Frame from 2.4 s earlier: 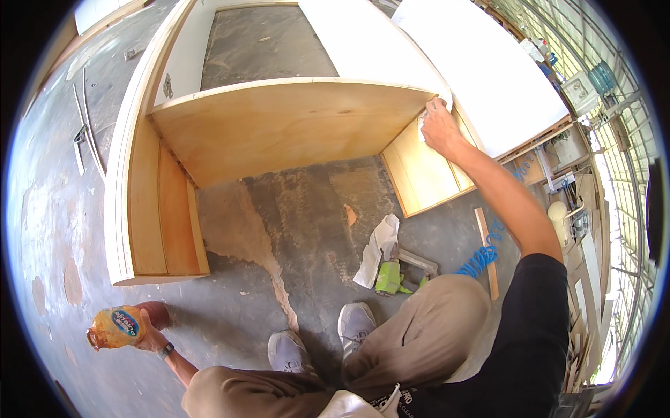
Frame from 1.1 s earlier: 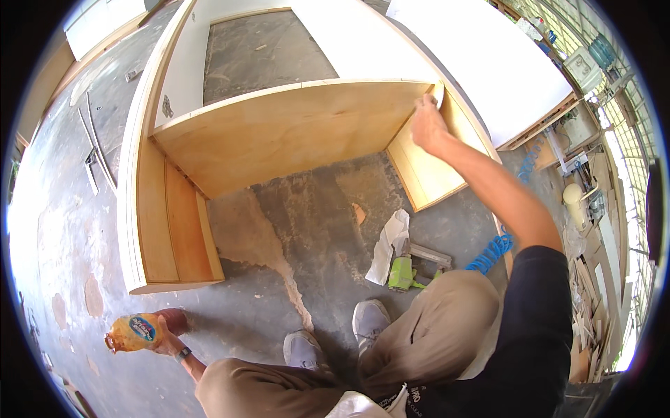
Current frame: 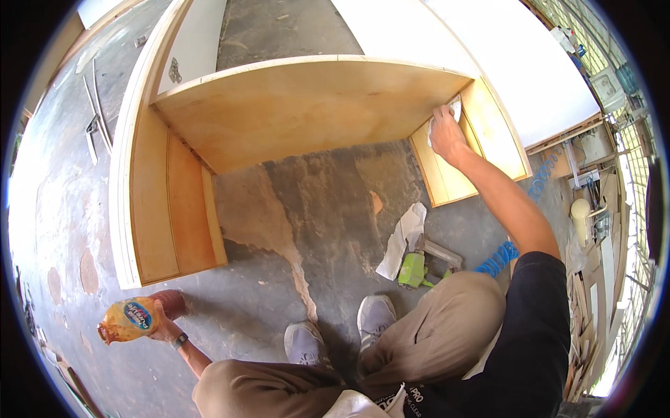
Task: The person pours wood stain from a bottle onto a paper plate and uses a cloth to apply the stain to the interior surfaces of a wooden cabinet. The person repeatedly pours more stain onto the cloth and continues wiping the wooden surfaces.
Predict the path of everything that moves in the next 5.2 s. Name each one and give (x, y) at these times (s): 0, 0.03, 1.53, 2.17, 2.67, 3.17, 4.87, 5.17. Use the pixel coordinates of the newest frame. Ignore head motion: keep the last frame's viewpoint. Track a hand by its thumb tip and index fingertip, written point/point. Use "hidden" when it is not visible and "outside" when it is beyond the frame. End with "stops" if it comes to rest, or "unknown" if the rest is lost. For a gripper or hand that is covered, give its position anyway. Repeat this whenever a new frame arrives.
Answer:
stained white flat applicator: (450, 113) (450, 113) (453, 196) (434, 150) (427, 130) hidden (194, 180) (180, 115)
right hand: (440, 137)/(447, 132) (440, 138)/(447, 133) (439, 214)/(446, 209) (426, 171)/(428, 162) (416, 153)/(419, 146) (443, 234)/(448, 229) (217, 206)/(198, 175) (188, 137)/(180, 117)

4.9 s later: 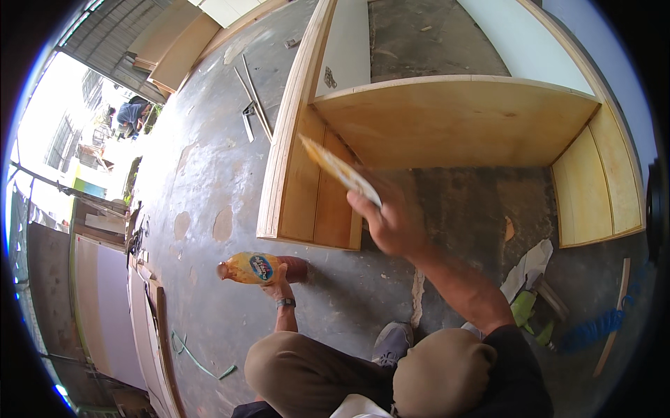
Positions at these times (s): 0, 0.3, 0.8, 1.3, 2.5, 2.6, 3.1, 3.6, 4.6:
stained white flat applicator: (341, 171) (333, 116) (304, 225) (318, 147) (336, 244) (339, 225) (353, 226) (323, 219) (343, 240)
right hand: (357, 196)/(345, 168) (341, 135)/(334, 117) (324, 243)/(301, 216) (334, 169)/(319, 138) (364, 274)/(332, 240) (371, 253)/(340, 216) (369, 238)/(350, 212) (343, 242)/(325, 208) (357, 261)/(350, 244)

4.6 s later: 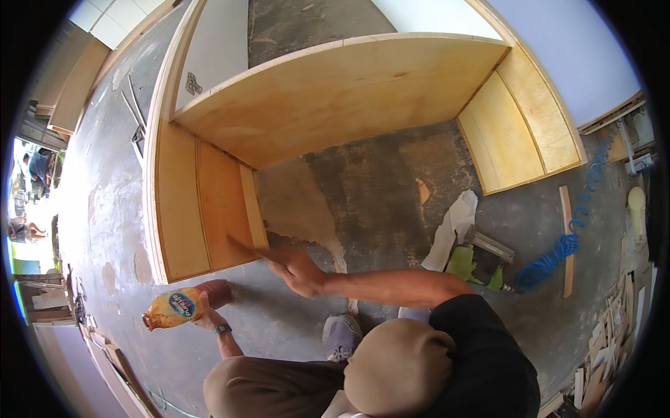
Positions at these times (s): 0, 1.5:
stained white flat applicator: (251, 251) (495, 95)
right hand: (271, 267)/(259, 252) (486, 127)/(493, 121)

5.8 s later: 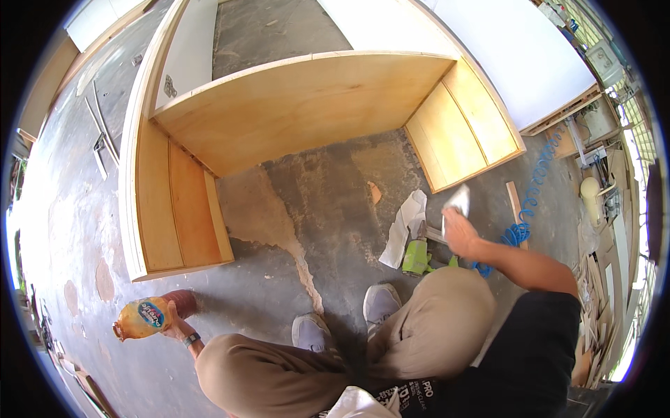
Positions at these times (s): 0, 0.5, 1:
stained white flat applicator: (457, 204) (464, 201) (472, 211)
right hand: (451, 230)/(451, 214) (454, 233)/(457, 221) (458, 232)/(462, 227)

